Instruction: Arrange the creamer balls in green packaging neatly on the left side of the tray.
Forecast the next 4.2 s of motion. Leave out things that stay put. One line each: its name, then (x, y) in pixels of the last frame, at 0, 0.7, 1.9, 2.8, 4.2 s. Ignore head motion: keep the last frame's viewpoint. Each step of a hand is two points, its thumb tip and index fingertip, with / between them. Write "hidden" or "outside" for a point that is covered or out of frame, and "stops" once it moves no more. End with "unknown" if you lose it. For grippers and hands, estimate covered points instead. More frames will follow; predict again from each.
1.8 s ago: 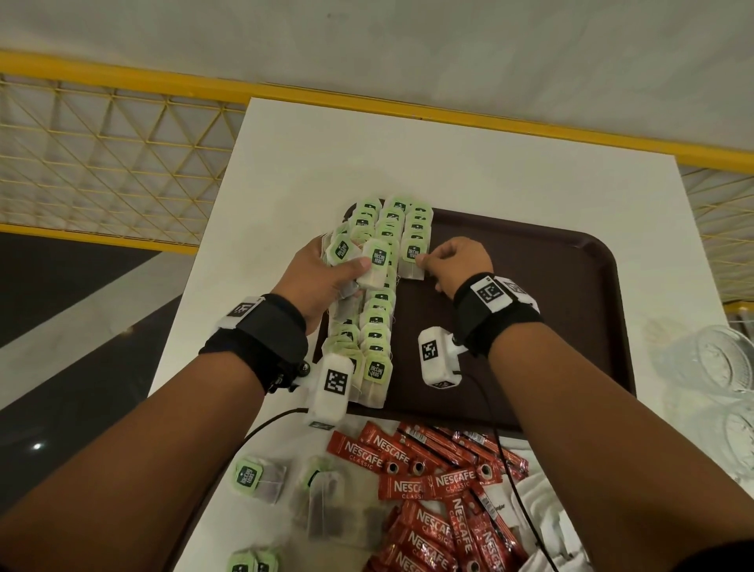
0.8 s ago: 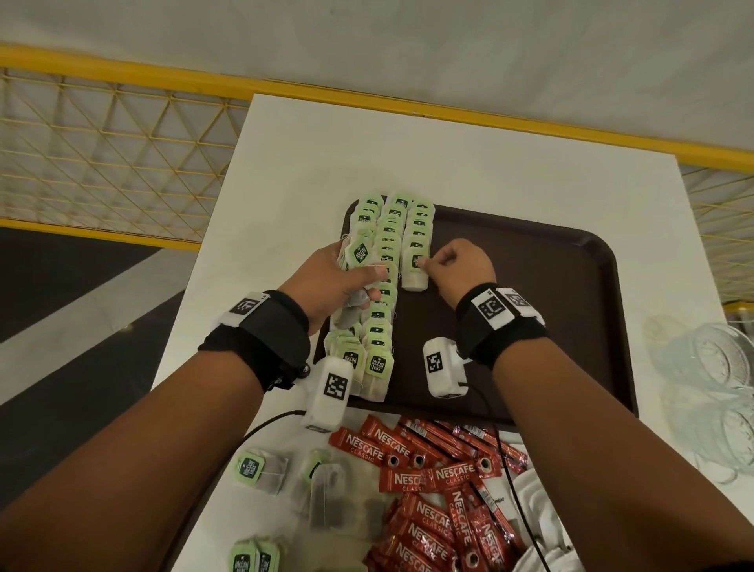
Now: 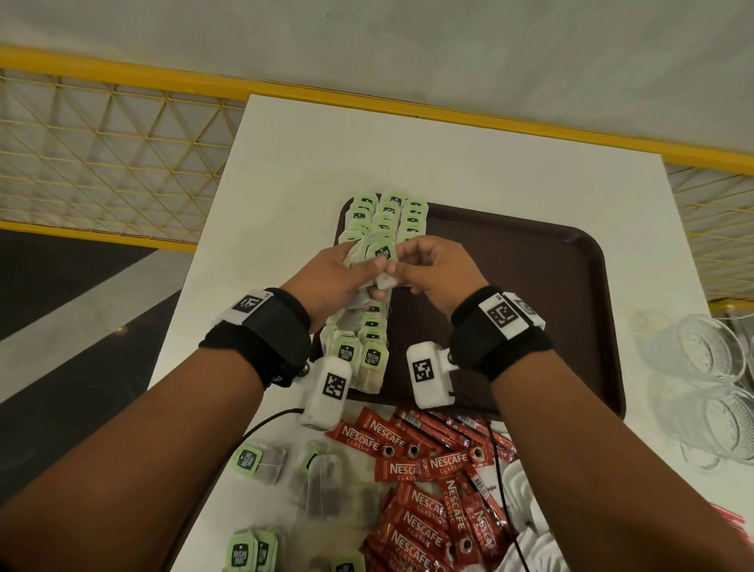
bunch of green-tagged sachets: (360, 262) (345, 268) (348, 297) (335, 298) (326, 295)
green-tagged white sachet: (381, 258) (406, 270) (405, 280) hidden hidden
green-tagged white sachet: hidden (351, 255) (397, 255) (403, 280) hidden
green-tagged white sachet: hidden hidden (360, 283) (347, 279) (403, 289)
left hand: (385, 258)/(389, 256) (362, 255)/(367, 259) (357, 287)/(379, 286) (346, 285)/(363, 286) (350, 269)/(355, 275)
right hand: (385, 264)/(393, 259) (407, 269)/(419, 270) (414, 241)/(414, 235) (412, 267)/(410, 264) (410, 283)/(415, 286)

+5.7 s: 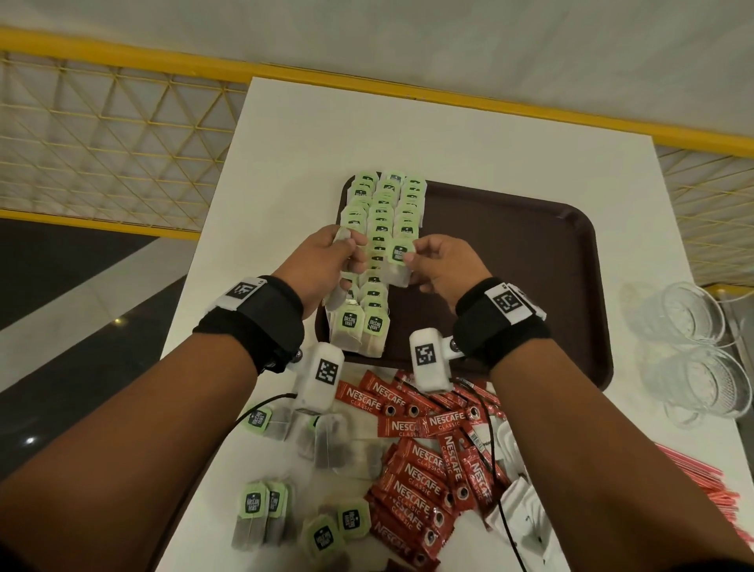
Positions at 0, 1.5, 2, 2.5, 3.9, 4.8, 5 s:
bunch of green-tagged sachets: (344, 254) (338, 253) (342, 261) (363, 266) (402, 281) stops
green-tagged white sachet: (398, 262) (379, 273) (406, 280) (405, 279) hidden hidden hidden
green-tagged white sachet: (363, 456) (363, 456) (363, 456) (363, 456) (363, 456) (355, 441) (353, 437)
left hand: (347, 241)/(365, 242) (339, 243)/(356, 246) (335, 252)/(360, 261) (360, 265)/(359, 254) (311, 322)/(315, 322) (264, 432)/(262, 412) (265, 431)/(259, 407)
right hand: (403, 256)/(405, 255) (386, 269)/(396, 274) (412, 269)/(420, 270) (412, 254)/(424, 259) (401, 298)/(414, 291) (359, 458)/(360, 446) (354, 459)/(349, 430)

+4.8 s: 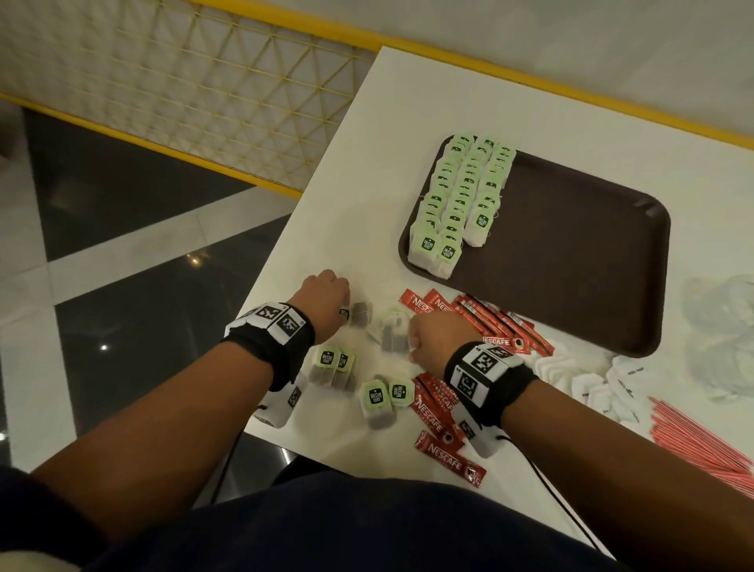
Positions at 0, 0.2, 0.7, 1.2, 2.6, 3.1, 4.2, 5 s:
green-tagged white sachet: (390, 329) (390, 329) (400, 333) (399, 337) (450, 210) (433, 210) (436, 218) (435, 224)
green-tagged white sachet: (415, 336) (414, 333) (430, 318) (448, 311) (454, 262) (457, 269) (474, 238) (473, 240)
left hand: (344, 314)/(344, 300) (346, 311)/(344, 293) (398, 328)/(385, 314) (398, 335)/(387, 319) (452, 204)/(451, 199) (435, 207)/(435, 203) (446, 224)/(438, 214) (433, 226)/(441, 221)
right hand: (416, 349)/(417, 342) (412, 348)/(411, 326) (429, 317)/(441, 318) (444, 310)/(458, 310) (486, 256)/(480, 241) (453, 259)/(451, 253) (468, 211)/(471, 208) (477, 252)/(482, 250)

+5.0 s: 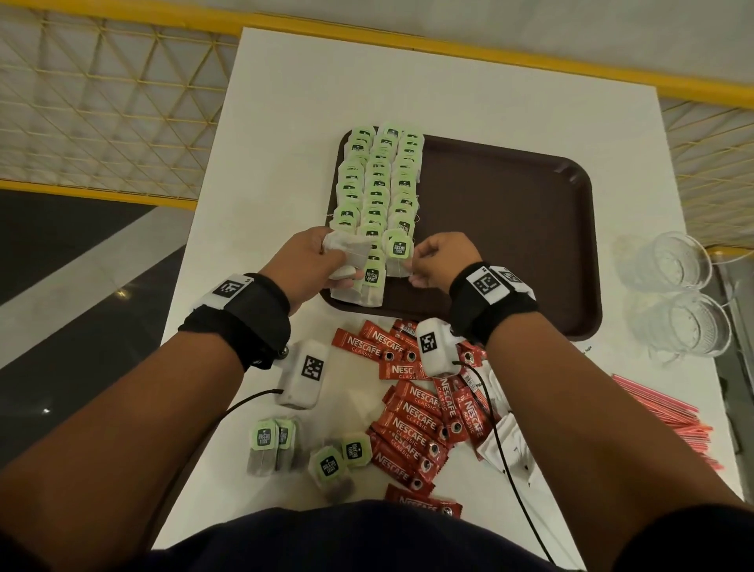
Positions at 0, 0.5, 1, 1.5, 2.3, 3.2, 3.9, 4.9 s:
green-tagged white sachet: (349, 254) (363, 267) (357, 258) (365, 261) (351, 263) (396, 278) (400, 272) (400, 272)
stack of green-tagged sachets: (272, 445) (272, 445) (272, 445) (272, 445) (272, 445) (272, 445) (272, 445) (288, 453)
green-tagged white sachet: (330, 471) (330, 471) (330, 471) (330, 471) (330, 471) (330, 471) (330, 471) (327, 449)
green-tagged white sachet: (355, 449) (355, 449) (355, 449) (355, 449) (355, 449) (355, 449) (355, 449) (336, 436)
left hand: (347, 255)/(356, 244) (367, 273)/(365, 264) (372, 240)/(376, 251) (381, 260)/(385, 260) (347, 261)/(360, 257) (356, 263)/(353, 265) (282, 428)/(288, 399) (280, 456)/(286, 426)
right hand: (404, 266)/(409, 263) (410, 248)/(408, 247) (396, 253)/(402, 253) (387, 270)/(393, 264) (402, 266)/(421, 257) (398, 278)/(412, 278) (328, 472)/(343, 426) (326, 452)/(324, 428)

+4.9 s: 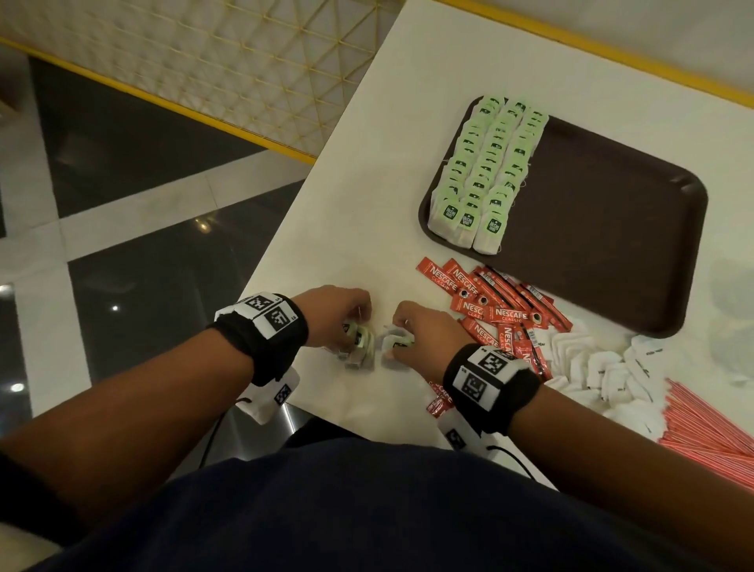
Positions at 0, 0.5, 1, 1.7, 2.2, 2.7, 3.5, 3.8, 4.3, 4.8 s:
stack of green-tagged sachets: (357, 342) (380, 327) (418, 244) (451, 195) (442, 175) (442, 182) (441, 188) (430, 190) stops
green-tagged white sachet: (395, 344) (423, 316) (458, 259) (479, 218) (500, 233) (497, 231) (495, 238) hidden hidden hidden
green-tagged white sachet: (404, 339) (431, 309) (469, 249) (493, 207) (474, 178) (474, 185) (517, 210) (493, 237) (492, 232) (492, 230)
green-tagged white sachet: hidden hidden hidden hidden hidden hidden (469, 196) (458, 198) stops
left hand: (351, 341)/(361, 321) (369, 326)/(373, 315) (429, 234)/(424, 242) (476, 199)/(468, 190) (458, 173)/(450, 174) (458, 181)/(447, 182) (460, 206)/(446, 190) (450, 206)/(434, 194) stops
right hand: (393, 347)/(396, 328) (415, 323)/(418, 312) (445, 265)/(442, 251) (469, 231)/(490, 198) (494, 241)/(505, 228) (490, 227)/(513, 211) (521, 212)/(527, 206) (496, 238)/(505, 225) (492, 243)/(482, 238) (494, 219)/(499, 223)

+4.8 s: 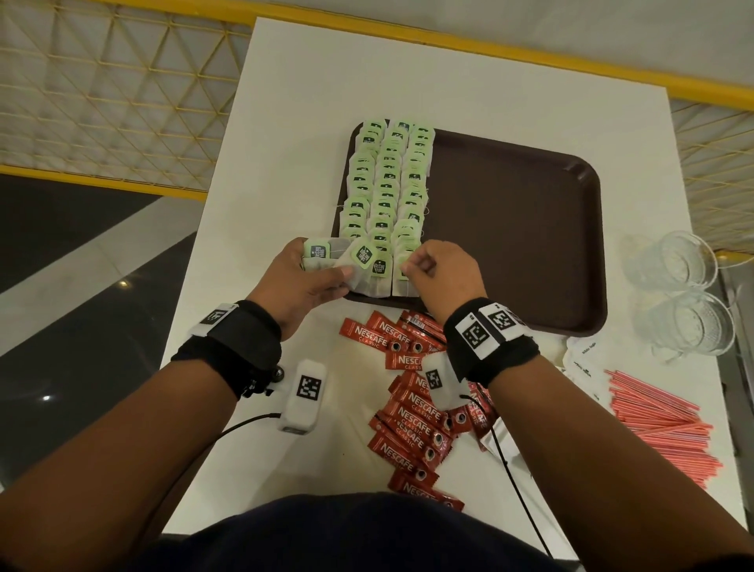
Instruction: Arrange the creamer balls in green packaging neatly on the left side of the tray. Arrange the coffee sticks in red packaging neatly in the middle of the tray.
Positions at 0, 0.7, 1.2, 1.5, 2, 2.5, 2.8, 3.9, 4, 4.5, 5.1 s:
stack of green-tagged sachets: (325, 252) (311, 254) (321, 269) (328, 271) (309, 262) (341, 270) (350, 274) (351, 277) (359, 279) (385, 273) (411, 285)
green-tagged white sachet: (358, 259) (381, 273) (380, 280) hidden hidden hidden hidden hidden hidden hidden hidden
green-tagged white sachet: hidden hidden hidden (332, 267) (319, 259) (375, 268) (425, 272) (409, 279) (409, 283) hidden hidden
left hand: (350, 270)/(334, 251) (331, 265)/(319, 248) (330, 276)/(328, 262) (330, 285)/(331, 268) (307, 268)/(302, 255) (357, 272)/(352, 261) (365, 260)/(360, 260) (364, 280)/(354, 252) (372, 285)/(358, 247) (371, 281)/(357, 248) (381, 321)/(381, 319)
right hand: (403, 263)/(410, 265) (384, 267)/(389, 259) (368, 239)/(370, 241) (349, 265)/(349, 263) (369, 269)/(369, 270) (375, 266)/(379, 265) (425, 269)/(429, 268) (407, 264)/(425, 249) (399, 255)/(408, 253) (396, 276)/(401, 273) (432, 303)/(439, 304)

